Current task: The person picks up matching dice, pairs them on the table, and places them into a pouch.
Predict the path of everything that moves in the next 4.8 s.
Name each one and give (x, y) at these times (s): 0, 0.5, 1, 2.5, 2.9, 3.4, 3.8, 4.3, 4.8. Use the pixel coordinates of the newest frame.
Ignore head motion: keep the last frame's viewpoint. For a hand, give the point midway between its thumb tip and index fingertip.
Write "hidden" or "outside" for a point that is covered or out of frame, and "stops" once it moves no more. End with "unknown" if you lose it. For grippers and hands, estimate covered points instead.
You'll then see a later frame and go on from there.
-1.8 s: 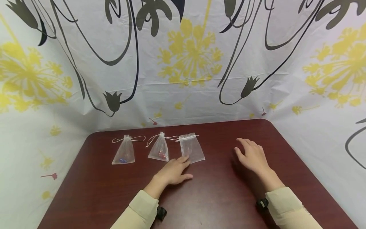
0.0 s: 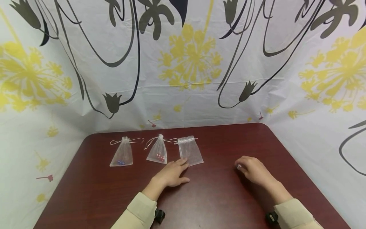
white die: (239, 167) (227, 168) (211, 176) (195, 187) stops
right hand: (239, 166) (227, 167) (211, 175) (198, 177) (203, 167) (206, 164) (222, 162) (247, 165) (252, 169)

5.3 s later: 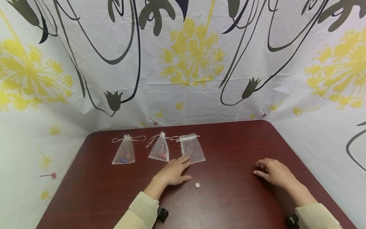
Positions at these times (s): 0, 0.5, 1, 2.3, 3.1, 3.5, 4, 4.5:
white die: hidden (264, 172) (256, 168) (209, 184) stops
right hand: (259, 170) (262, 173) (254, 169) (208, 188) (205, 150) (200, 138) (200, 139) (200, 143)

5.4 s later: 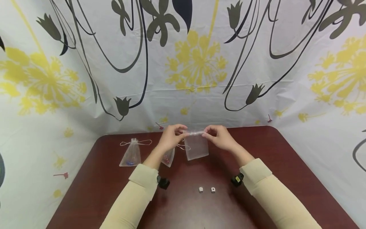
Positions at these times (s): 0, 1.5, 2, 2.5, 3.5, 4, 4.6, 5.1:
white die: (201, 189) (201, 189) (201, 189) (201, 189) (201, 189) (200, 188) (198, 154) (195, 141)
sheer white drawstring pouch: (196, 146) (181, 150) (182, 152) (180, 148) (177, 149) (177, 149) (179, 150) (180, 155)
left hand: (192, 132) (179, 136) (180, 140) (177, 140) (173, 143) (174, 144) (176, 145) (177, 149)
right hand: (206, 135) (193, 138) (189, 143) (196, 146) (199, 187) (202, 190) (199, 156) (196, 143)

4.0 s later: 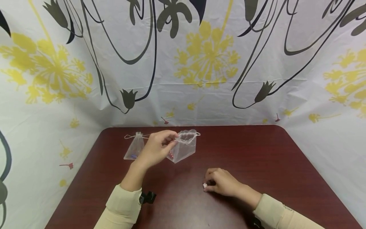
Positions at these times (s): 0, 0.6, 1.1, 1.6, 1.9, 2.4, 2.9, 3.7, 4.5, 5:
white die: (205, 186) (206, 151) (203, 138) (187, 145) (184, 161) (185, 161) (185, 163) stops
white die: (218, 187) (218, 187) (218, 187) (218, 187) (218, 187) (218, 187) (218, 187) (218, 187) (217, 186) (223, 148)
sheer white drawstring pouch: (185, 146) (187, 147) (188, 152) (190, 154) (187, 153) (188, 152) (188, 153) stops
left hand: (181, 141) (184, 142) (185, 146) (187, 147) stops
right hand: (207, 188) (207, 154) (204, 141) (193, 142) (199, 139) (221, 144) (223, 161) (221, 188) (219, 187) (225, 151)

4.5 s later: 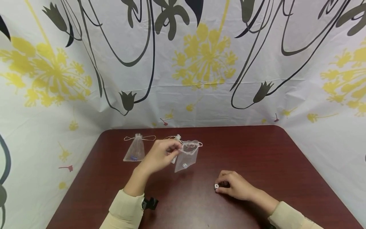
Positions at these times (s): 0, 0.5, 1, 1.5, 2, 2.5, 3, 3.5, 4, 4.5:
white die: (185, 165) (186, 165) (187, 165) (189, 165) (183, 167) (187, 162) (190, 163) (193, 165) (201, 164) hidden
white die: (217, 186) (222, 149) (213, 134) (198, 135) (191, 165) (194, 161) (198, 161) (199, 162) (207, 161) hidden
sheer white drawstring pouch: (187, 156) (189, 156) (190, 156) (192, 156) (188, 157) (189, 152) (191, 153) (193, 155) (201, 155) hidden
left hand: (184, 151) (185, 151) (187, 151) (190, 151) (188, 149) (183, 144) (177, 144) (173, 144) (181, 143) unknown
right hand: (219, 188) (224, 151) (216, 137) (200, 138) (199, 145) (206, 149) (211, 146) (219, 148) (226, 149) unknown

